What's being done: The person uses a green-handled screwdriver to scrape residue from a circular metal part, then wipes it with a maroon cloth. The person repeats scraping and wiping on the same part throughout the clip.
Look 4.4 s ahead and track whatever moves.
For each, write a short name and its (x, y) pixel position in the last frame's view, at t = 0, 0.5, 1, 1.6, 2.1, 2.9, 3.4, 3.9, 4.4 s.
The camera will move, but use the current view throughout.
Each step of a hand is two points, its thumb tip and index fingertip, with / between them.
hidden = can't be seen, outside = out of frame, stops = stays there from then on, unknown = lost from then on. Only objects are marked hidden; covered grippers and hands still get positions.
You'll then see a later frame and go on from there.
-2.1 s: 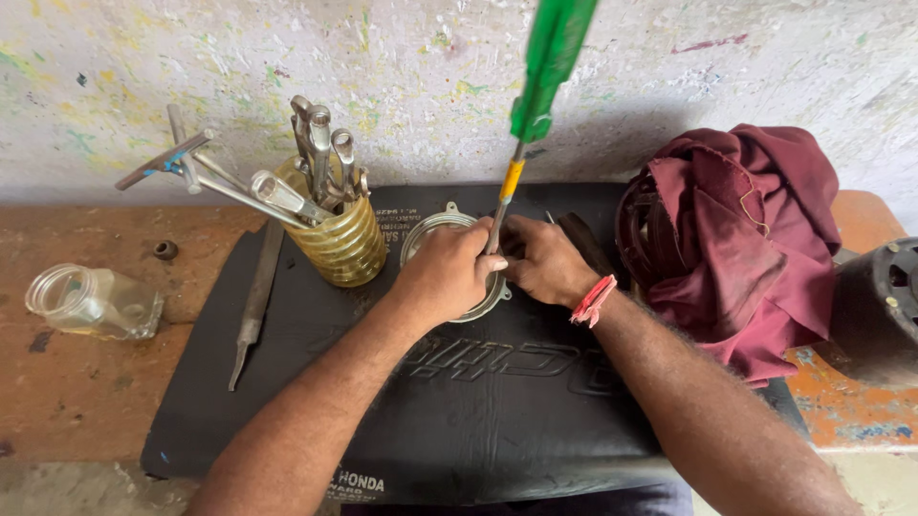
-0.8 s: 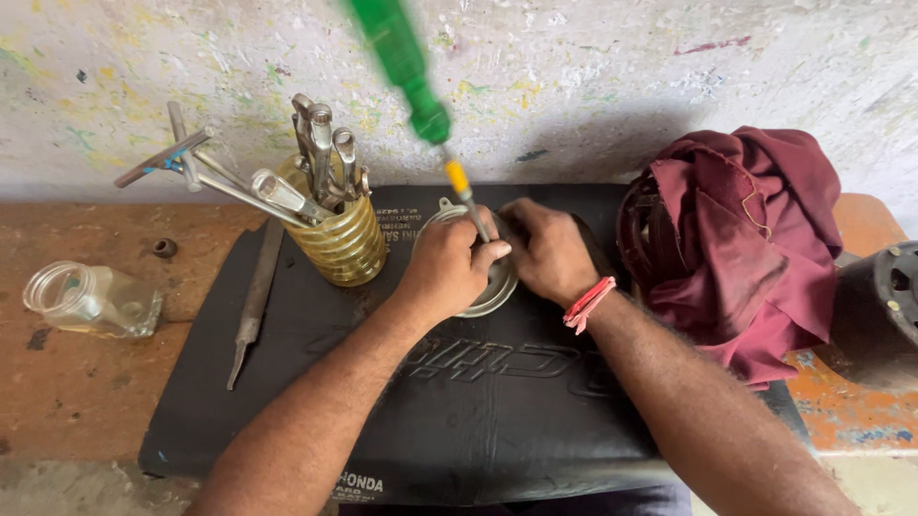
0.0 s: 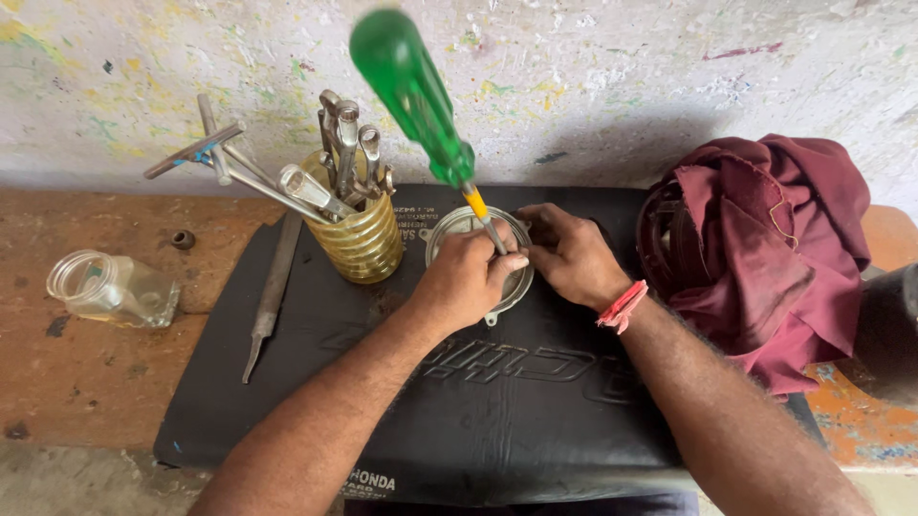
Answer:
green-handled screwdriver: (453, 166) (498, 128) (504, 131) (469, 140) (527, 114) (629, 127) (398, 174) (444, 187) (570, 188)
right hand: (527, 250)/(520, 213) (519, 253)/(516, 228) (520, 253)/(516, 231) (521, 252)/(518, 231) (523, 255)/(516, 231) (517, 254)/(514, 235) (529, 227)/(533, 188) (530, 251)/(523, 224) (523, 259)/(517, 226)

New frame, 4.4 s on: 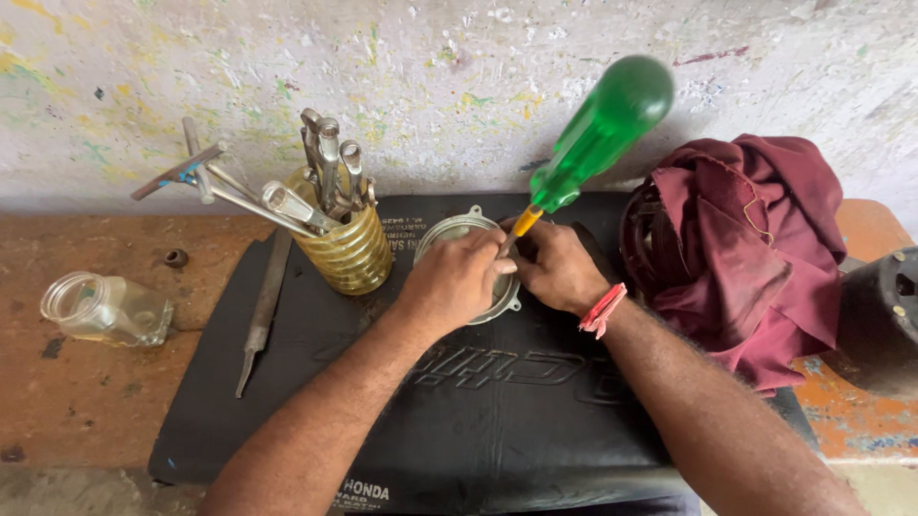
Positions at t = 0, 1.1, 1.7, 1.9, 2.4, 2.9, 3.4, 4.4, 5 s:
green-handled screwdriver: (551, 191) (487, 187) (504, 237) (470, 193) (459, 258) (433, 253) (476, 137) (512, 190) (520, 165)
left hand: (514, 263)/(504, 245) (505, 262)/(489, 260) (523, 273)/(509, 268) (502, 264)/(486, 263) (517, 270)/(499, 264) (507, 266)/(492, 263) (491, 274)/(489, 259) (511, 269)/(505, 263) (507, 267)/(507, 257)

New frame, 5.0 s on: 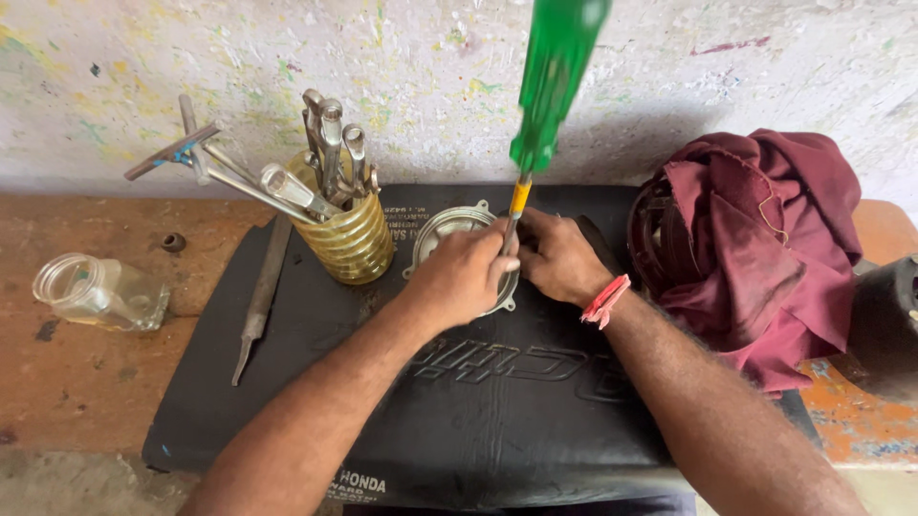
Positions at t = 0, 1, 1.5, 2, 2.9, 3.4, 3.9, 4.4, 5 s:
green-handled screwdriver: (531, 155) (588, 83) (665, 143) (700, 108) (770, 104) (735, 82) (751, 94) (780, 88) (767, 101)
circular metal cover: (465, 262) (469, 262) (467, 256) (475, 254) (508, 232) (510, 226) (510, 225) (507, 229) (498, 229)
left hand: (513, 259)/(514, 248) (523, 260)/(511, 246) (467, 227)/(448, 184) (452, 220)/(460, 192) (515, 211)/(522, 182) (523, 216)/(529, 184) (518, 216)/(522, 185) (514, 217)/(517, 185) (480, 211)/(488, 177)
right hand: (515, 249)/(509, 227) (527, 256)/(514, 215) (531, 239)/(528, 235) (523, 231)/(532, 232) (542, 213)/(544, 223) (537, 212)/(538, 217) (537, 208)/(538, 217) (547, 202)/(551, 216) (536, 210)/(544, 221)

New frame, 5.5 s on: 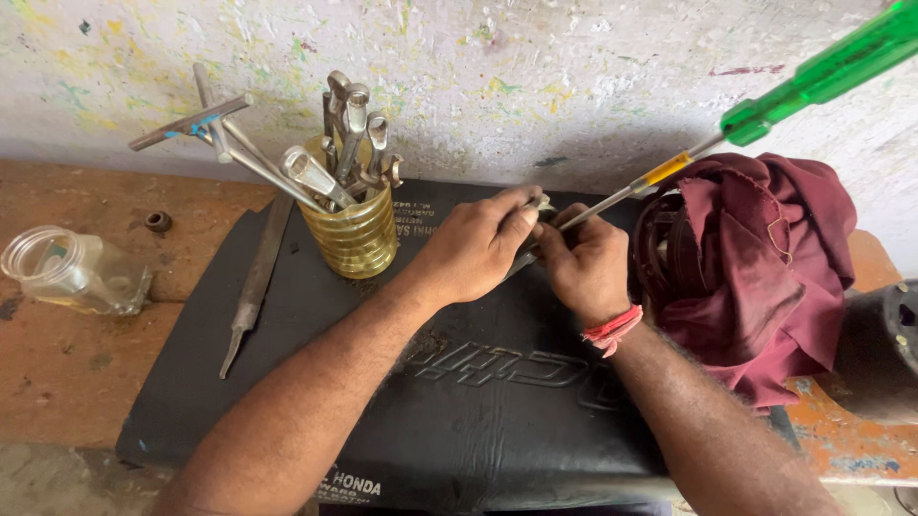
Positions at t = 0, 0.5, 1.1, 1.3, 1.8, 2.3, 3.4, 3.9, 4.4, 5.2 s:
green-handled screwdriver: (743, 125) (734, 130) (749, 119) (737, 98) (717, 129) (769, 115) (763, 124) (763, 132) (736, 135) (751, 117)
right hand: (540, 226)/(547, 234) (533, 231)/(538, 241) (535, 228)/(543, 245) (539, 225)/(547, 239) (532, 234)/(531, 236) (542, 224)/(545, 237) (561, 219)/(566, 226) (545, 221)/(549, 231) (542, 222)/(536, 227) (547, 223)/(548, 233)

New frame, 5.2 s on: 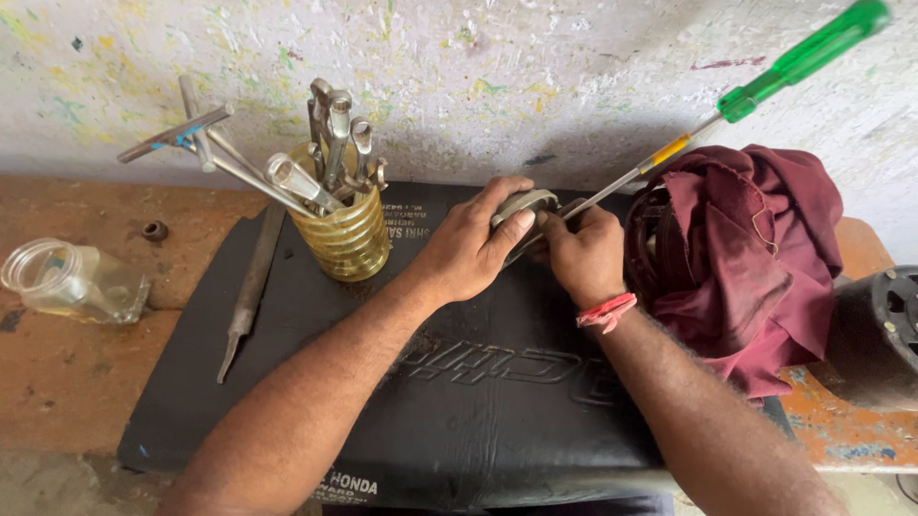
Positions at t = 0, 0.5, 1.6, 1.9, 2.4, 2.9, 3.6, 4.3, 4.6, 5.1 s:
green-handled screwdriver: (736, 106) (738, 166) (745, 171) (744, 189) (734, 191) (732, 259) (711, 296) (735, 159) (742, 107) (713, 109)
circular metal cover: (518, 229) (497, 228) (490, 224) (489, 224) (485, 222) (485, 224) (481, 223) (498, 228) (509, 231) (514, 224)
left hand: (531, 215)/(528, 185) (501, 187)/(501, 164) (483, 181)/(484, 169) (476, 177)/(483, 168) (470, 175)/(482, 167) (464, 176)/(473, 172) (457, 174)/(460, 171) (497, 188)/(500, 171) (517, 205)/(517, 176) (520, 206)/(520, 176)
right hand: (538, 219)/(540, 229) (538, 224)/(542, 230) (531, 226)/(533, 233) (530, 230)/(533, 236) (519, 237)/(521, 241) (518, 243)/(517, 240) (513, 243)/(511, 238) (527, 232)/(528, 237) (536, 220)/(540, 230) (528, 220)/(523, 222)

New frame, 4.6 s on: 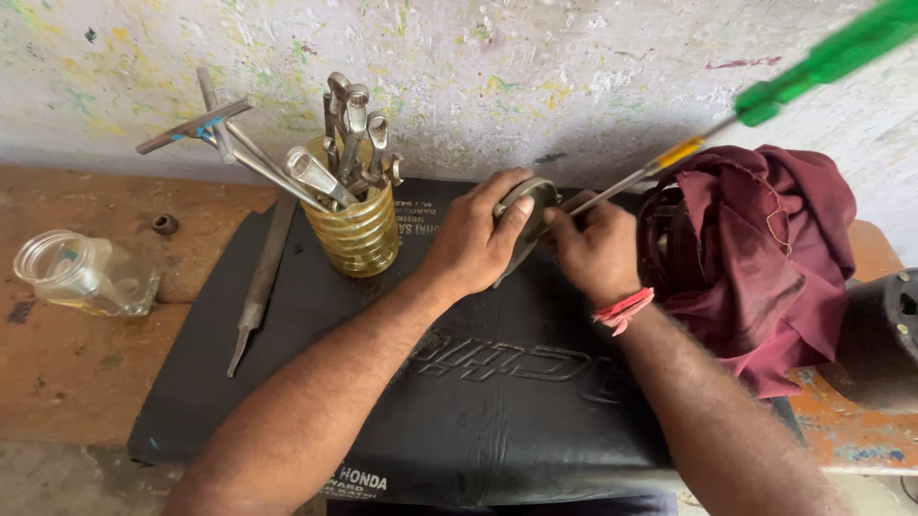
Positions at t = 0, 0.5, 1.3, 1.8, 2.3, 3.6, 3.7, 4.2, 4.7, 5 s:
green-handled screwdriver: (756, 105) (727, 106) (742, 106) (837, 174) (749, 180) (721, 264) (731, 247) (729, 233) (716, 218) (716, 200)
circular metal cover: (519, 226) (524, 220) (516, 228) (494, 225) (483, 259) stops
left hand: (527, 200)/(528, 172) (531, 202)/(531, 172) (521, 194)/(524, 173) (483, 182)/(480, 169) (459, 245)/(440, 228) (456, 247)/(436, 213) stops
right hand: (545, 216)/(549, 227) (537, 216)/(531, 218) (541, 216)/(541, 225) (572, 213)/(571, 213) (526, 273)/(534, 275) (515, 306)/(511, 303) (513, 302)/(508, 295) (523, 304)/(516, 298) stops

